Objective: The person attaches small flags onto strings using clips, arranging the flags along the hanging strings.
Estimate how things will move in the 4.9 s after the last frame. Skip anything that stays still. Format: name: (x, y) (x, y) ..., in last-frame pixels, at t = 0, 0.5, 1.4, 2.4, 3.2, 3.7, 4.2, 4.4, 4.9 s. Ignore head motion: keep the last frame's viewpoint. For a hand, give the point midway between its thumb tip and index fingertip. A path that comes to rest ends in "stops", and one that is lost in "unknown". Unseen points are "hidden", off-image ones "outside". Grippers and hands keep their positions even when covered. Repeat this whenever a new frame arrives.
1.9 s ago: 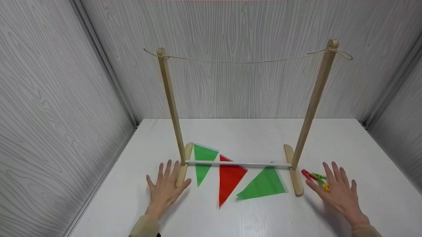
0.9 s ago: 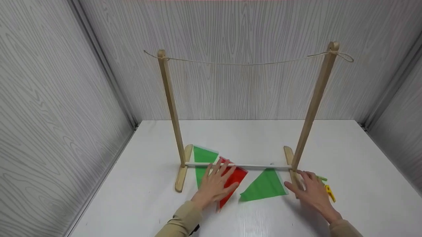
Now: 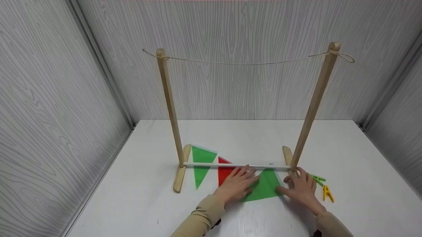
green triangular flag: (266, 186) (266, 186) (267, 188) (286, 191) (286, 185) (283, 182) (274, 180) (270, 174) (267, 171)
left hand: (253, 180) (252, 182) (254, 184) (255, 173) (258, 165) (257, 168) (251, 161) (248, 159) (245, 158)
right hand: (277, 182) (279, 183) (278, 186) (287, 171) (282, 167) (280, 163) (287, 163) (294, 164) (323, 174)

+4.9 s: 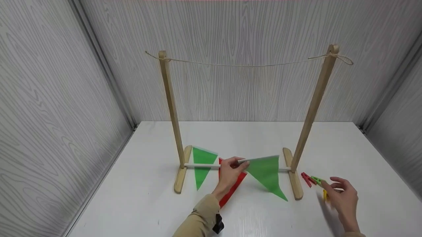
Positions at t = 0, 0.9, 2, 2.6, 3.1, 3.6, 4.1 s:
green triangular flag: (267, 172) (268, 172) (270, 172) (270, 168) (270, 162) (268, 154) (271, 145)
yellow clothespin: (326, 195) (327, 194) (329, 187) (330, 171) (329, 153) (320, 142) (322, 129)
left hand: (246, 159) (246, 160) (247, 159) (246, 156) (246, 151) (244, 144) (246, 135)
right hand: (323, 176) (323, 194) (327, 189) (329, 170) (328, 149) (327, 138) (328, 123)

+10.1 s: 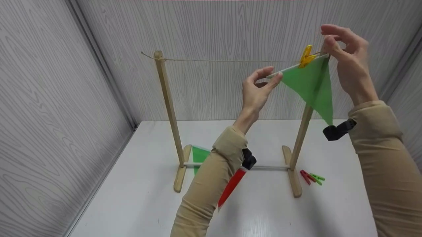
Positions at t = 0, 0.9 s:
right hand: (319, 33) (313, 44)

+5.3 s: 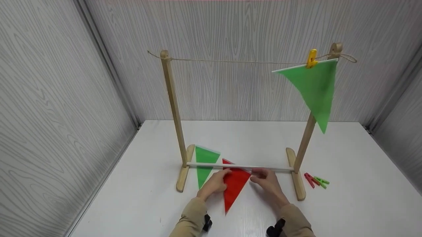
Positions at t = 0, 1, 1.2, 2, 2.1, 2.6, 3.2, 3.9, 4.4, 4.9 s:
red triangular flag: (234, 182) (241, 183) (243, 187) (244, 189) (244, 189) (242, 196) (242, 192) (242, 190) (242, 189) (241, 186)

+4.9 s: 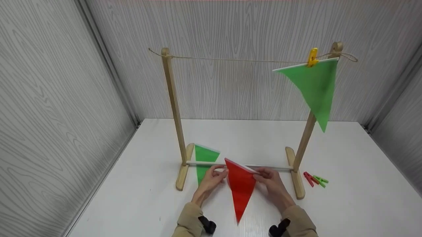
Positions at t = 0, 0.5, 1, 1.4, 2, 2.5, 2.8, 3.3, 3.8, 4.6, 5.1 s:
right hand: (250, 170) (249, 172) (249, 172) (248, 172) (259, 168) (292, 165) (302, 166) (311, 169) (320, 175) (319, 177) (323, 173)

